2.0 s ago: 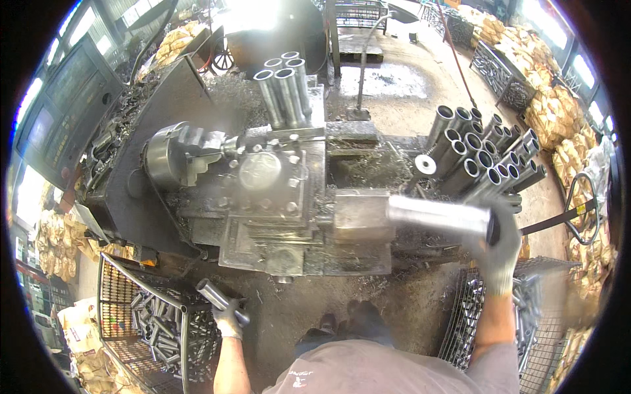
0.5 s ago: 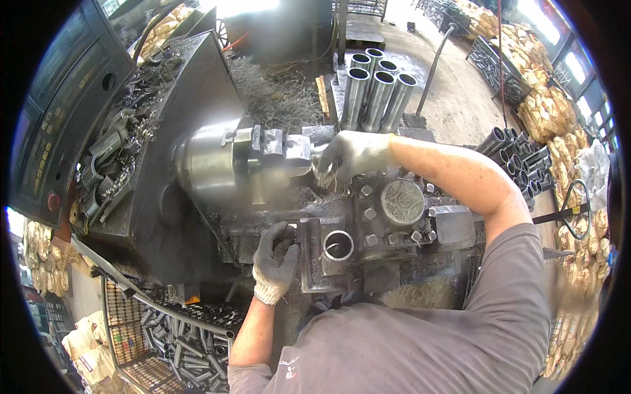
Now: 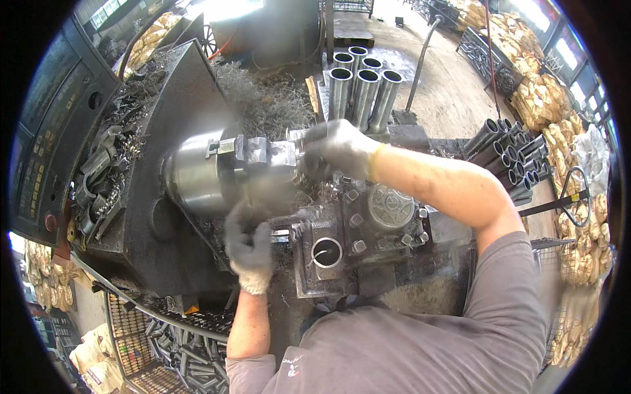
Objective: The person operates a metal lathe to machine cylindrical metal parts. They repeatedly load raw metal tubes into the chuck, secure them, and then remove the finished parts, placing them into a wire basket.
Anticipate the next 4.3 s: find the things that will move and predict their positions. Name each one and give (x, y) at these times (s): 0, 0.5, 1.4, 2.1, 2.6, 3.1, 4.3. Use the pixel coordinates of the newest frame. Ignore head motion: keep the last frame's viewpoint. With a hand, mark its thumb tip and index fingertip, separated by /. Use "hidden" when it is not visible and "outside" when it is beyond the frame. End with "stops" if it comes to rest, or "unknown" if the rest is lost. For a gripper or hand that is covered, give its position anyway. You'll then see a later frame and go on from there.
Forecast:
hollow steel tube: (326, 256) (326, 256) (326, 256) (326, 256) (319, 249) (260, 285) (316, 154)
hollow steel tube: (299, 156) (299, 156) (327, 138) (324, 305) (390, 278) (391, 287) (391, 287)
split steel sleeve half: hidden hidden (350, 131) (303, 301) hidden hidden hidden
split steel sleeve half: hidden hidden hidden (325, 294) (325, 294) (310, 283) hidden
left hand: (269, 224)/(251, 199) (227, 192)/(201, 174) (238, 188)/(208, 161) (281, 286)/(301, 279) (335, 245)/(309, 220) (213, 259)/(252, 245) (282, 283)/(281, 273)
right hand: (307, 166)/(295, 157) (290, 126)/(281, 111) (373, 157)/(372, 129) (331, 324)/(327, 301) (367, 284)/(381, 263) (318, 282)/(323, 274) (344, 153)/(341, 141)

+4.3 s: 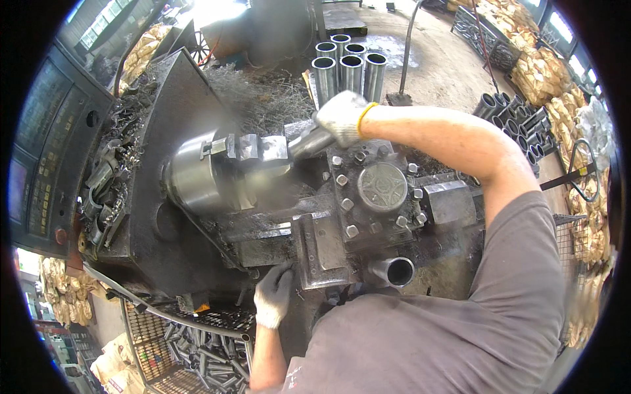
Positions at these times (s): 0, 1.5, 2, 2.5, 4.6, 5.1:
hollow steel tube: (390, 272) (390, 272) (390, 272) (365, 289) outside outside
left hand: (287, 274)/(286, 265) (110, 258)/(93, 250) (142, 271)/(132, 266) (325, 364)/(319, 360) unknown
right hand: (339, 141)/(335, 129) (453, 171)/(455, 156) (448, 256)/(450, 242) (360, 284)/(366, 273) unknown

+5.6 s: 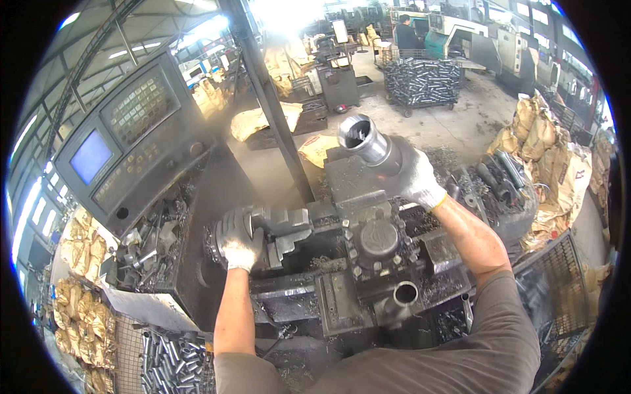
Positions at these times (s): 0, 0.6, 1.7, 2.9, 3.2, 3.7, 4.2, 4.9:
hollow steel tube: (399, 300) (399, 300) (399, 300) (289, 258) (327, 218) (320, 223) (314, 224) (320, 223)
hollow steel tube: (369, 144) (332, 329) (493, 355) hidden hidden hidden hidden hidden
split steel sleeve half: (385, 156) (338, 333) (312, 333) (292, 263) hidden hidden hidden hidden
left hand: (259, 232)/(245, 210) (265, 196)/(265, 185) (295, 312)/(320, 315) (313, 274)/(310, 266) (286, 328)/(289, 328) (223, 363)/(228, 361) (218, 358)/(224, 356) (184, 188)/(161, 166)
right hand: (371, 181)/(384, 145) (325, 351)/(335, 330) (486, 353)/(496, 334) (321, 276)/(305, 237) (353, 218)/(343, 207) (337, 235)/(328, 216) (326, 228)/(322, 207) (375, 213)/(378, 202)

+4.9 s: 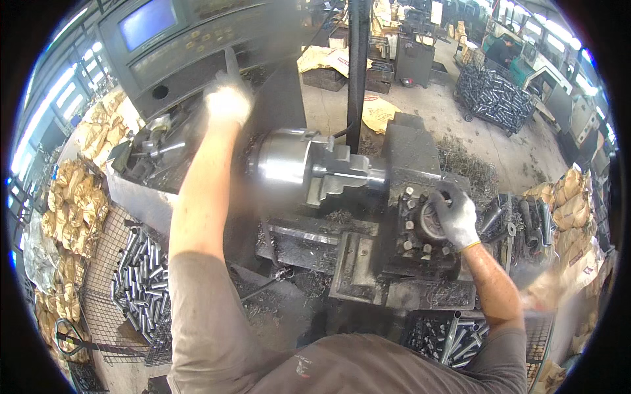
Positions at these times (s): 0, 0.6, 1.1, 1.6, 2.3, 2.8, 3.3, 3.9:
left hand: (239, 87)/(221, 56) (263, 246)/(247, 229) outside outside outside outside outside unknown
right hand: (433, 194)/(438, 184) (425, 175)/(430, 168) (438, 156)/(435, 148) (288, 311)/(276, 297) outside unknown

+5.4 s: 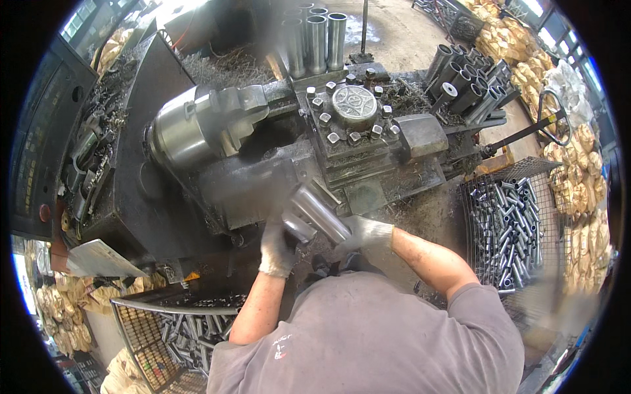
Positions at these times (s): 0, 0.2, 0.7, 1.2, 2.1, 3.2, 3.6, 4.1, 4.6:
hollow steel tube: (321, 214) (361, 200) (373, 184) stops
hollow steel tube: (336, 41) (336, 41) (336, 41) (274, 38) (287, 195) (273, 100) stops
split steel sleeve half: (299, 228) (273, 236) (274, 218) (224, 165) (271, 199) hidden hidden hidden hidden
split steel sleeve half: (326, 192) (326, 192) (326, 192) (326, 192) (286, 186) hidden hidden hidden hidden
left hand: (273, 209)/(291, 206) (241, 215)/(272, 205) (242, 211)/(267, 190) (268, 165)/(207, 141) (221, 197)/(266, 163) (183, 297)/(194, 293) (178, 293)/(171, 297) (66, 184)/(49, 178) (297, 308)/(296, 309)
right hand: (332, 249)/(329, 235) (345, 220)/(344, 205) (358, 52)/(355, 36) (276, 57)/(269, 39) (278, 221)/(285, 184) (282, 112)/(280, 103) (325, 74)/(322, 52) (433, 155)/(432, 142) (394, 196)/(391, 168)

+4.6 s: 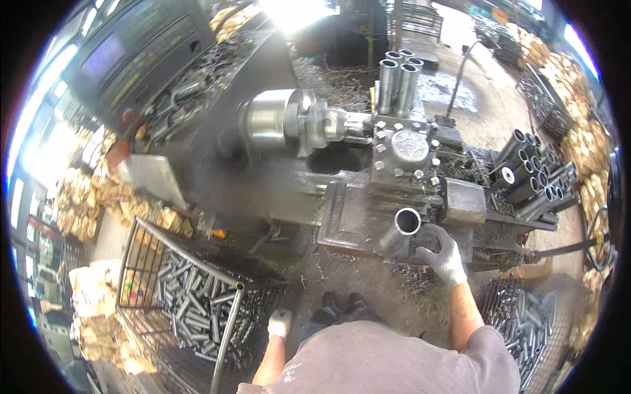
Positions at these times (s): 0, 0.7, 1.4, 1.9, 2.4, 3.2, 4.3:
hollow steel tube: (399, 231) (259, 389) outside outside stops
left hand: (289, 312)/(287, 313) outside outside outside outside unknown
right hand: (418, 251)/(427, 226) (277, 385)/(272, 373) outside unknown

